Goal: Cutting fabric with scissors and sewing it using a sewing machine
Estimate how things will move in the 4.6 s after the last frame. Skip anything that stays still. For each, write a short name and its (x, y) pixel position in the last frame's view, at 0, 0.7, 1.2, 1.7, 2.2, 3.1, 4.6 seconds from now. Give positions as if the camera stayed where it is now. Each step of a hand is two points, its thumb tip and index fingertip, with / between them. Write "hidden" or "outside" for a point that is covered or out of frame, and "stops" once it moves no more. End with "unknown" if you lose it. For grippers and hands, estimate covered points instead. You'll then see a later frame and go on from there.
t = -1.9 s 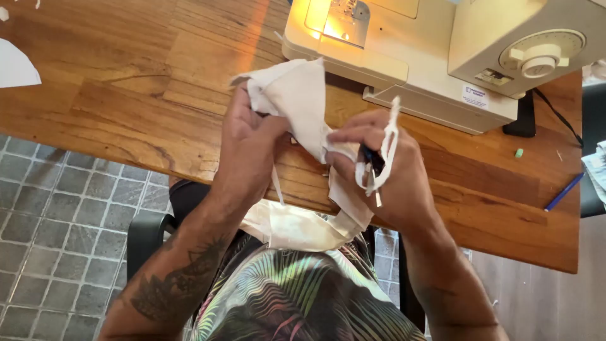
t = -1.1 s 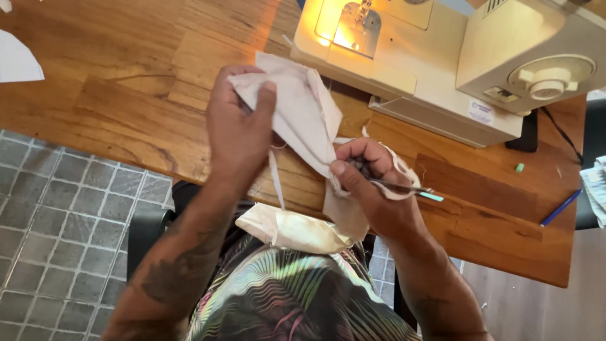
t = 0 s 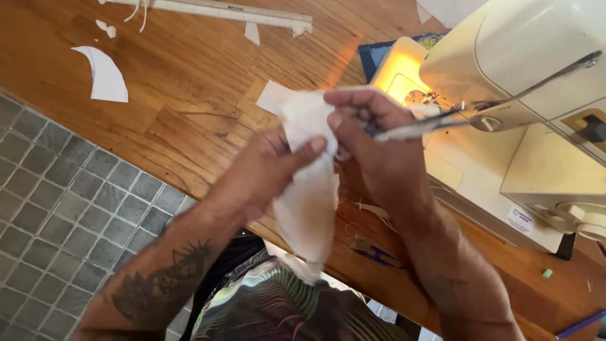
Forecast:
white sewn fabric piece: (307, 175) (232, 107) (262, 106) (289, 109) (290, 107) (306, 109) (311, 116)
blue-handled scissors: (402, 131) (363, 244) (305, 190) (318, 174) (313, 174) (325, 168) (329, 167)
left hand: (328, 144)/(326, 145) (238, 54)/(238, 52) (279, 110)/(269, 118) (308, 134)/(303, 141) (308, 134)/(299, 145) (322, 148)/(310, 151) (325, 140)/(316, 156)
right hand: (332, 119)/(331, 98) (395, 249)/(361, 230) (312, 235)/(296, 198) (322, 214)/(303, 192) (315, 214)/(302, 185) (324, 202)/(308, 182) (327, 201)/(310, 182)

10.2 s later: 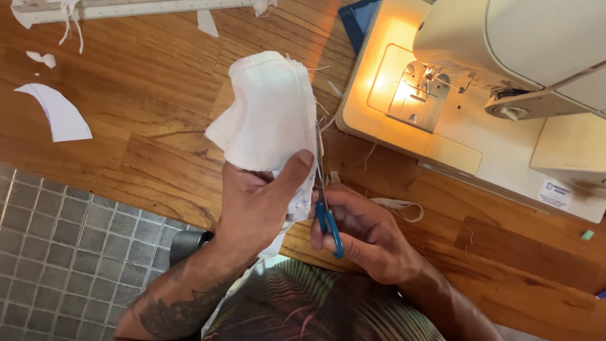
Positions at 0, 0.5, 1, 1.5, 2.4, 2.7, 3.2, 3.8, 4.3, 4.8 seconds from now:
white sewn fabric piece: (273, 125) (270, 127) (268, 130) (278, 131) (275, 126) (277, 133) (285, 140) (289, 142) (288, 176) (267, 224)
blue-handled scissors: (323, 191) (321, 192) (317, 194) (326, 189) (317, 190) (321, 191) (324, 191) (327, 189) (335, 217) (327, 231)
left hand: (308, 151)/(299, 186) (308, 157)/(298, 172) (305, 164)/(297, 141) (313, 170)/(305, 163) (309, 140)/(293, 113) (309, 150)/(287, 120) (319, 153)/(286, 103) (321, 158)/(294, 114) (248, 202)/(252, 196) (278, 180)/(294, 185)
right hand: (330, 241)/(310, 202) (325, 242)/(308, 204) (324, 243)/(304, 207) (333, 237)/(312, 205) (324, 235)/(308, 200) (320, 236)/(303, 198) (323, 236)/(309, 195) (327, 232)/(311, 194) (352, 263)/(329, 226) (350, 256)/(324, 227)

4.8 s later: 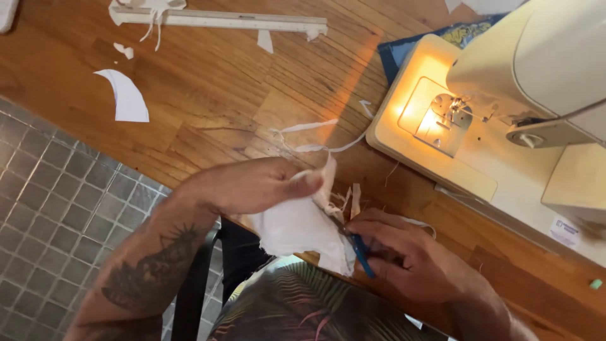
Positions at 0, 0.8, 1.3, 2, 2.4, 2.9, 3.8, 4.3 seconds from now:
white sewn fabric piece: (298, 218) (297, 194) (309, 186) (313, 183) (314, 170) (316, 173) (320, 168) (323, 169)
blue-handled scissors: (348, 235) (338, 209) (348, 204) (355, 204) (355, 206) (358, 204) stops
left hand: (319, 175)/(322, 189) (313, 173)/(291, 184) (329, 166)/(316, 172) (336, 174)/(332, 149) (343, 174)/(333, 118) (347, 182)/(339, 114) (345, 169)/(335, 116) (347, 171)/(339, 120)
right hand: (368, 260)/(346, 230) (354, 251)/(330, 221) (364, 249)/(333, 215) (369, 249)/(343, 216) (368, 247)/(341, 214) stops

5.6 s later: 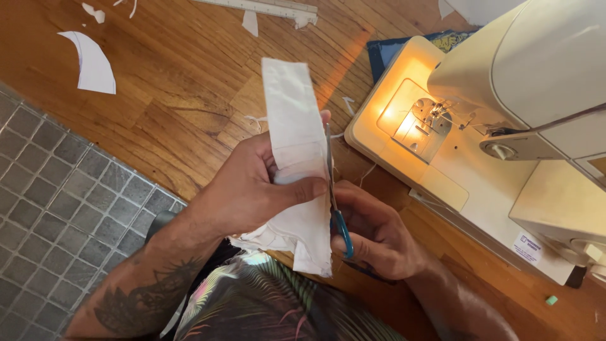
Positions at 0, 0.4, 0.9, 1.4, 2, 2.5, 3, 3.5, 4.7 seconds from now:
left hand: (325, 185)/(326, 119) (320, 174)/(311, 150) (320, 161)/(313, 174) (322, 164)/(313, 178) (324, 155)/(321, 159) (319, 157)/(318, 160) (315, 156)/(314, 160) (316, 151)/(311, 165) (319, 163)/(316, 170)
right hand: (340, 242)/(317, 201) (331, 242)/(314, 202) (338, 240)/(316, 202) (334, 237)/(313, 196) (332, 232)/(316, 188) (330, 229)/(315, 186) (337, 239)/(314, 196) (328, 232)/(312, 190) (332, 229)/(318, 188)

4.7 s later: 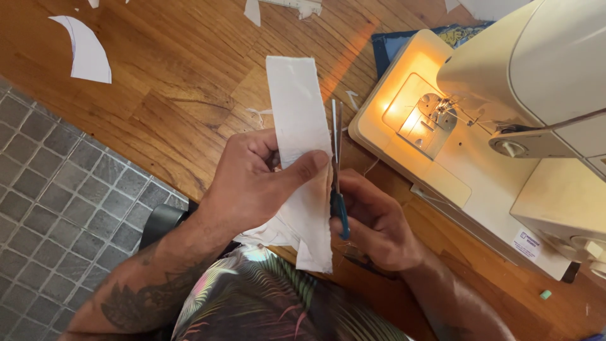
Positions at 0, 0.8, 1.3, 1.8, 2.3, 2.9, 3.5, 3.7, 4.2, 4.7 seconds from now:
white sewn fabric piece: (303, 169) (302, 168) (299, 168) (306, 169) (314, 181) (224, 167) (185, 108) (207, 53) (238, 90) (304, 167)
blue-handled scissors: (337, 180) (333, 184) (337, 184) (337, 176) (377, 156) (282, 85) (261, 127) stops
left hand: (325, 156)/(321, 164) (322, 158)/(312, 175) (317, 169)/(312, 175) (322, 177)/(328, 170) (331, 198)/(345, 197) (222, 152)/(238, 162) (222, 117)/(204, 115) (207, 39)/(190, 38) (277, 105)/(279, 67) (235, 220)/(223, 211)
right hand: (336, 224)/(322, 182) (336, 228)/(320, 186) (334, 214)/(332, 168) (351, 194)/(344, 169) (345, 200)/(355, 152) (305, 124)/(300, 104) (182, 162)/(223, 110) (288, 41)/(266, 52) (253, 91)/(265, 39) (366, 160)/(379, 125)

